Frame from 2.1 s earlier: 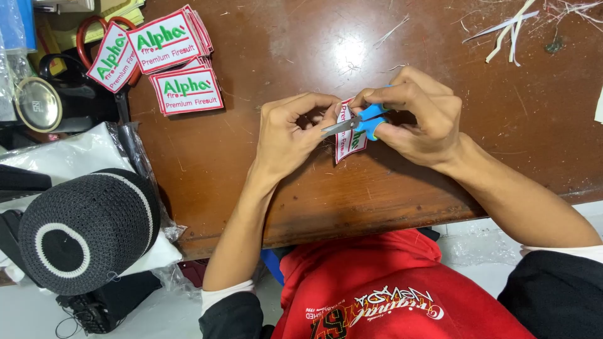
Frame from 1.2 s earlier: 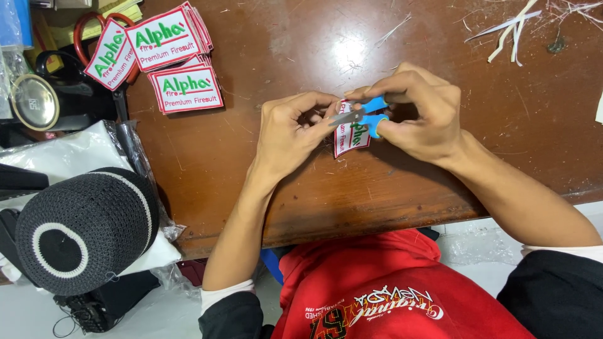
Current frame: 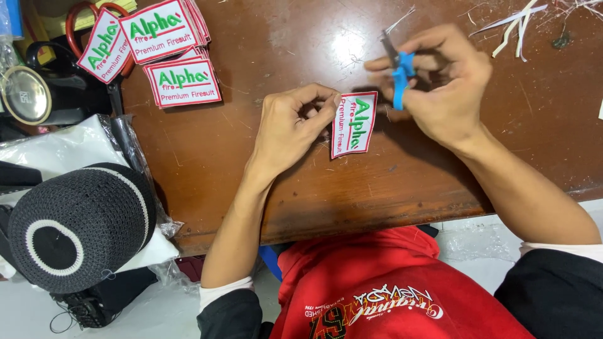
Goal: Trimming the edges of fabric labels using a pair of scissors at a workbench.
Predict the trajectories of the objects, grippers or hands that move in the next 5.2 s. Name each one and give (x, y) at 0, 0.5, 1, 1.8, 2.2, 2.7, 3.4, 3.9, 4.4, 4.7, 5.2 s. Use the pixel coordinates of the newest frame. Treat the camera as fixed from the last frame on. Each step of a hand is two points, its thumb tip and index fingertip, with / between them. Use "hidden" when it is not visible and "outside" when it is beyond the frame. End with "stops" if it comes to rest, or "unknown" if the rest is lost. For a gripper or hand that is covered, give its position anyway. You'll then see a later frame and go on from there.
blue-handled scissors: (400, 71) (395, 68) (393, 76) (390, 74) (398, 61) (408, 53) (411, 52) (381, 102) (365, 116) (365, 115) (370, 116)
red-bordered Alpha fabric label: (354, 124) (361, 110) (364, 110) (366, 116) (366, 107) (368, 103) (360, 110) (345, 90) (342, 85) (342, 83) (343, 91)
left hand: (338, 100)/(342, 103) (342, 92)/(337, 81) (351, 98)/(350, 88) (346, 97)/(344, 88) (324, 83)/(325, 70) (332, 97)/(328, 68) (344, 97)/(339, 68) (328, 82)/(310, 59) stops
right hand: (377, 77)/(401, 54) (364, 94)/(390, 66) (361, 100)/(386, 76) (359, 100)/(386, 76) (365, 88)/(394, 66) (372, 78)/(399, 60) (373, 76)/(402, 57) (369, 141)/(366, 120) (356, 152)/(357, 138) (357, 151)/(357, 139) (363, 155)/(356, 129)

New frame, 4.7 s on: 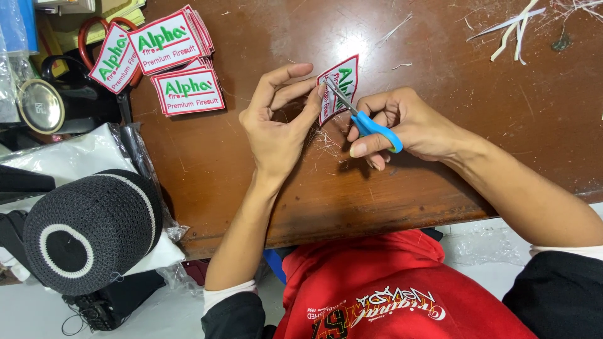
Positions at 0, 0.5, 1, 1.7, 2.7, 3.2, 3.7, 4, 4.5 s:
blue-handled scissors: (363, 120) (367, 120) (398, 69) (403, 65) (396, 74) (402, 63) (396, 70) (398, 65) (358, 138)
red-bordered Alpha fabric label: (338, 89) (340, 97) (360, 117) (367, 102) (366, 103) (367, 107) (363, 125) (362, 121) (343, 91)
left hand: (323, 89)/(305, 71) (324, 90)/(308, 71) (343, 104)/(342, 81) (334, 90)/(337, 86) (339, 99)/(338, 93) (340, 99)/(340, 91) (349, 107)/(347, 100) (335, 102)/(339, 101) (310, 78)/(313, 87)
right hand: (355, 155)/(355, 143) (361, 159)/(354, 133) (366, 97)/(395, 72) (371, 87)/(408, 64) (369, 87)/(405, 66) (369, 88)/(398, 74) (367, 97)/(392, 79) (364, 92)/(395, 71) (350, 172)/(351, 166)

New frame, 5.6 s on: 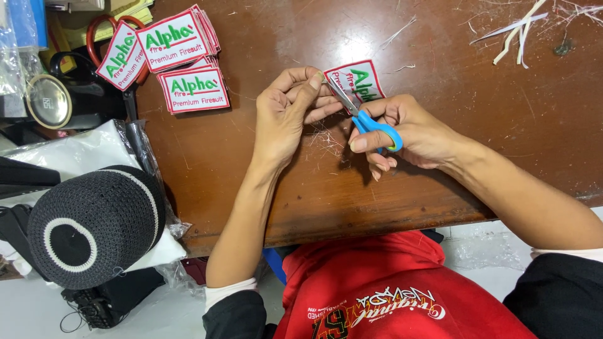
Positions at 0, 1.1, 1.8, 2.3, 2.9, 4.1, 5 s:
blue-handled scissors: (362, 119) (361, 115) (440, 69) (429, 49) (391, 88) (422, 75) (364, 126)
red-bordered Alpha fabric label: (355, 87) (357, 85) (356, 87) (376, 84) (356, 112) (367, 105) (358, 94)
left hand: (317, 78)/(321, 76) (319, 79)/(323, 78) (314, 80)/(318, 79) (321, 111)/(329, 119) (345, 104)/(345, 87) (338, 105)/(330, 96) (325, 96)/(318, 87)
right hand: (349, 148)/(356, 143) (349, 146)/(357, 140) (383, 85)/(444, 54) (390, 70)/(432, 50) (366, 109)/(389, 83) (383, 84)/(430, 54) (352, 159)/(360, 152)

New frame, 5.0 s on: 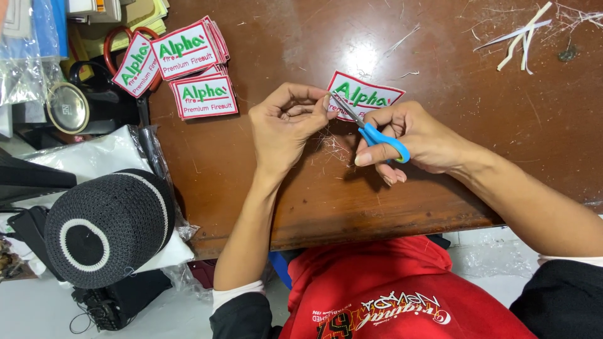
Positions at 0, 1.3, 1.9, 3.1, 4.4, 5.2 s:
blue-handled scissors: (368, 131) (430, 61) (424, 65) (401, 85) (368, 127) (368, 127)
red-bordered Alpha fabric label: (363, 100) (378, 90) (368, 98) (372, 124) (342, 122) (345, 121)
left hand: (331, 102)/(323, 93) (334, 110)/(336, 108) (342, 107)/(328, 80) (353, 108)/(351, 101) (324, 97)/(326, 98) (329, 97)/(331, 98)
right hand: (356, 162)/(365, 156) (391, 85)/(433, 64) (382, 90)/(421, 69) (371, 109)/(399, 88) (358, 161)/(367, 155) (355, 157)/(365, 152)

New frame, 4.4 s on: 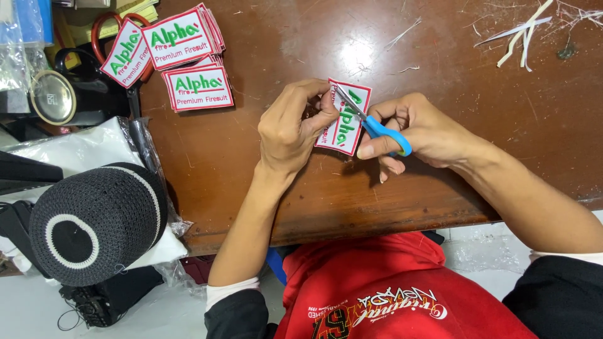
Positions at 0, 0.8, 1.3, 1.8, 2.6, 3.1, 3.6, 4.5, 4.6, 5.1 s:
blue-handled scissors: (369, 122) (369, 122) (366, 122) (363, 124) (363, 123) (362, 122) (396, 84) (398, 86) (389, 105) (369, 124)
red-bordered Alpha fabric label: (343, 117) (345, 116) (343, 114) (346, 111) (349, 110) (350, 109) (353, 114) (342, 97) (339, 88) (352, 93)
left hand: (324, 90)/(327, 92) (329, 90)/(332, 92) (327, 90)/(328, 90) (328, 87)/(328, 79) (332, 86)/(330, 79) (330, 89)/(328, 84) (334, 90)/(333, 85) (333, 92)/(320, 59) (327, 87)/(319, 60) (335, 92)/(330, 71)
right hand: (359, 157)/(367, 150) (355, 152)/(365, 148) (355, 157)/(363, 148) (350, 150)/(353, 149) (347, 143)/(354, 147) (342, 145)/(355, 145) (358, 100)/(371, 100) (368, 118)/(373, 112) (373, 140)/(370, 133) (358, 157)/(361, 156)

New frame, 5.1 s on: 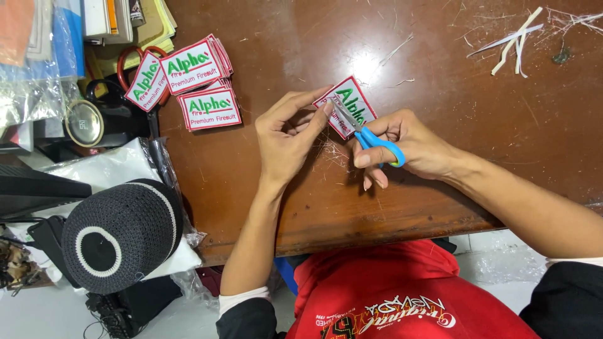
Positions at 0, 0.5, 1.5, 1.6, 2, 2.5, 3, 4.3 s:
blue-handled scissors: (364, 136) (365, 132) (357, 134) (357, 132) (360, 131) (358, 137) (431, 104) (397, 102)
red-bordered Alpha fabric label: (346, 107) (347, 105) (350, 100) (354, 100) (361, 95) (362, 98) (355, 89) (372, 121)
left hand: (330, 107)/(324, 89) (327, 106)/(322, 89) (326, 102)/(321, 88) (330, 103)/(319, 82) (335, 101)/(323, 81) (334, 101)/(324, 83) (325, 100)/(307, 81) (350, 113)/(346, 106)
right hand: (354, 167)/(358, 166) (355, 162)/(355, 160) (348, 162)/(347, 157) (348, 158)/(344, 153) (353, 155)/(344, 156) (348, 163)/(346, 162) (385, 109)/(405, 101) (366, 113)/(382, 100)

